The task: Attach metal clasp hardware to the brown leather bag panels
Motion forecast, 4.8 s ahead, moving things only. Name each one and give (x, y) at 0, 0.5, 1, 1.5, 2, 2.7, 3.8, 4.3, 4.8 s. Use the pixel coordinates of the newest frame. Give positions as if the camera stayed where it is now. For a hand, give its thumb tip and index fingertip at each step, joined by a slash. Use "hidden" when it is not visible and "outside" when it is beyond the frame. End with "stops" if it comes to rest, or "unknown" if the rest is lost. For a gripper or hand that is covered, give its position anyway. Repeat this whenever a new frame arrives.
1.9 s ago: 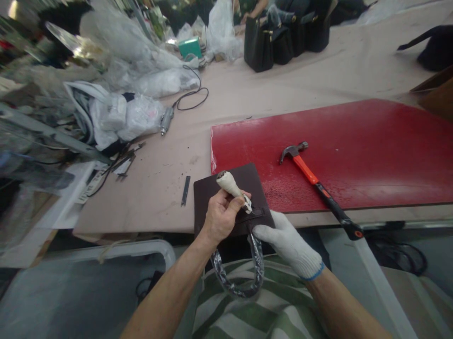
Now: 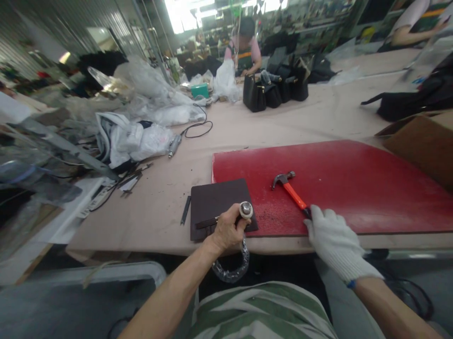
brown leather bag panel with handle: (222, 207) (222, 207) (222, 207) (222, 207) (221, 206) (221, 206) (233, 204) (235, 203) (235, 201)
claw hammer with orange and black handle: (304, 207) (363, 218) (310, 245) (303, 204) stops
white-wrapped two-prong punch: (246, 211) (248, 210) (249, 213) (248, 211) (181, 189) (172, 206) stops
flat dark steel punch: (185, 210) (185, 210) (185, 210) (185, 210) (185, 210) (185, 210) (185, 202) (187, 202) (212, 204)
left hand: (247, 219)/(247, 216) (247, 219)/(249, 214) (247, 220)/(250, 214) (246, 219)/(249, 214) (190, 193)/(189, 199) (202, 227)/(206, 228) (196, 211)/(197, 208) (187, 213)/(185, 212) (219, 206)/(212, 201)
right hand: (310, 218)/(315, 212) (327, 225)/(321, 226) (310, 251)/(317, 256) (286, 214)/(288, 203) (249, 223)/(247, 211) (249, 218)/(240, 217) (248, 224)/(248, 209) stops

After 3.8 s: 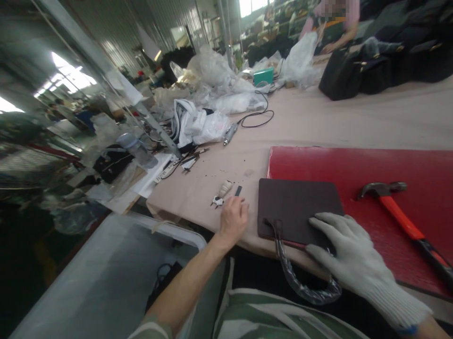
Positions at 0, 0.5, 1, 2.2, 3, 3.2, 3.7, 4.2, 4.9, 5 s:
brown leather bag panel with handle: (299, 212) (305, 212) (306, 209) (319, 207) (319, 207) (319, 207) (309, 223) (307, 222) stops
flat dark steel punch: (237, 193) (238, 193) (270, 202) (281, 219) (278, 225) (280, 224) (278, 222) (276, 216) (278, 223) (278, 226)
left hand: (248, 205)/(249, 203) (237, 204)/(235, 203) (281, 209)/(270, 201) (288, 223)/(287, 218) (286, 229)/(285, 226) (288, 229)/(284, 225) (291, 228)/(279, 221) (290, 221)/(276, 214) (287, 231)/(280, 224) (287, 234)/(283, 228)
right hand: (312, 240)/(313, 221) (314, 243)/(311, 224) (313, 244)/(311, 224) (313, 243)/(312, 223) (366, 275)/(362, 261) (356, 292)/(352, 286) (304, 260)/(293, 271) unknown

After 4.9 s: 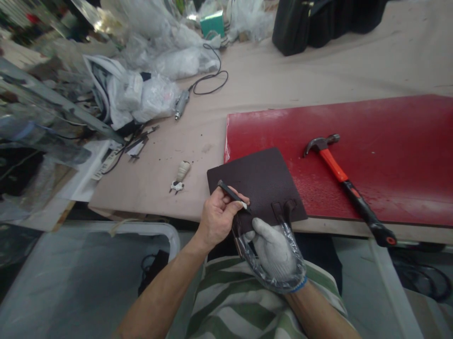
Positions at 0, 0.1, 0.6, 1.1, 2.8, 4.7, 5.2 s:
claw hammer with orange and black handle: (345, 182) (345, 182) (345, 182) (345, 182) (345, 182) (361, 232) (366, 215)
flat dark steel punch: (234, 195) (235, 198) (237, 202) (238, 198) (251, 186) (257, 190) (255, 187)
left hand: (242, 201)/(236, 196) (242, 204)/(238, 199) (246, 205)/(246, 202) (249, 203)/(243, 199) (253, 193)/(256, 190) (256, 195)/(260, 190) (256, 195)/(259, 192)

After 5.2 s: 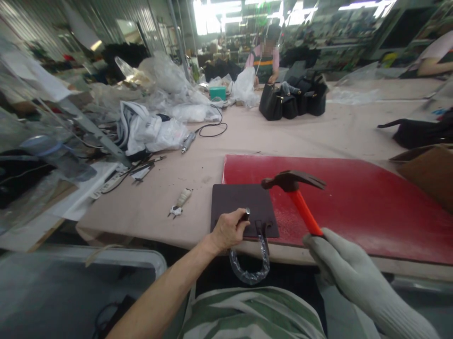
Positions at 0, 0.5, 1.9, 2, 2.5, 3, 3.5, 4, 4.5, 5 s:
claw hammer with orange and black handle: (318, 235) (276, 223) stops
flat dark steel punch: (246, 215) (237, 207) (228, 214) (229, 214) (231, 213) (231, 213) (230, 215) (233, 214) (230, 214) (234, 215)
left hand: (246, 222)/(249, 219) (241, 212)/(242, 211) (233, 216)/(233, 213) (233, 217)/(234, 214) (235, 216)/(237, 213) (236, 215)/(238, 215) (235, 217)/(237, 215) (237, 216)/(239, 216) stops
right hand: (309, 236)/(315, 252) (260, 210)/(264, 215) (262, 208)/(268, 217) stops

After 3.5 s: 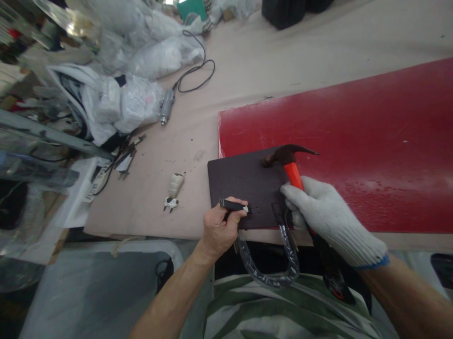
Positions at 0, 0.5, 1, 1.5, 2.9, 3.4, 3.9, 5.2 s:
claw hammer with orange and black handle: (306, 212) (306, 213) (306, 213) (306, 214) (368, 275) (416, 251) (380, 191) (380, 191)
flat dark steel punch: (234, 205) (239, 205) (235, 204) (241, 206) (247, 208) (248, 208) (245, 213) (183, 186)
left hand: (242, 208)/(243, 205) (243, 207)/(247, 206) (242, 207)/(244, 204) (246, 208)/(249, 206) (250, 212)/(254, 209) (251, 213)/(255, 210) (255, 216)/(258, 210) (180, 192)/(181, 189)
right hand: (283, 188)/(294, 201) (285, 189)/(293, 200) (287, 189)/(294, 199) (286, 189)/(294, 200) (355, 286)/(379, 289) (370, 247)/(388, 260) (296, 221)/(297, 200) (286, 245)/(290, 240)

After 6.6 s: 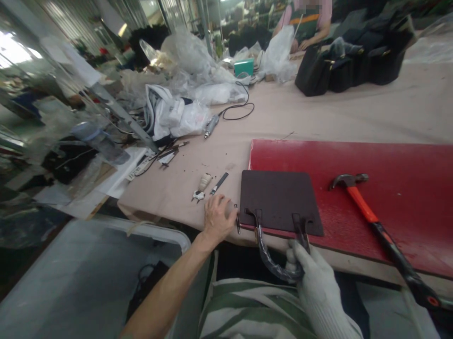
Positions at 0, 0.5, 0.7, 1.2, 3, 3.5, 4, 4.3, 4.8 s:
claw hammer with orange and black handle: (374, 223) (374, 223) (374, 223) (374, 223) (396, 235) (378, 257) (399, 259) (380, 255) (383, 256)
small round metal punch: (237, 220) (232, 215) (228, 213) (222, 207) (277, 208) (275, 208) stops
left hand: (233, 210)/(233, 202) (231, 218)/(235, 212) (229, 216)/(227, 209) (222, 211)/(221, 212) (277, 211)/(281, 213) (276, 211)/(280, 214) (276, 210)/(280, 212) stops
right hand: (291, 241)/(291, 246) (294, 241)/(292, 251) (295, 242)/(294, 255) (293, 243)/(291, 258) (387, 240)/(380, 240) (359, 248)/(367, 269) (380, 253)/(381, 266) (363, 249)/(365, 264) (367, 252)/(376, 272)

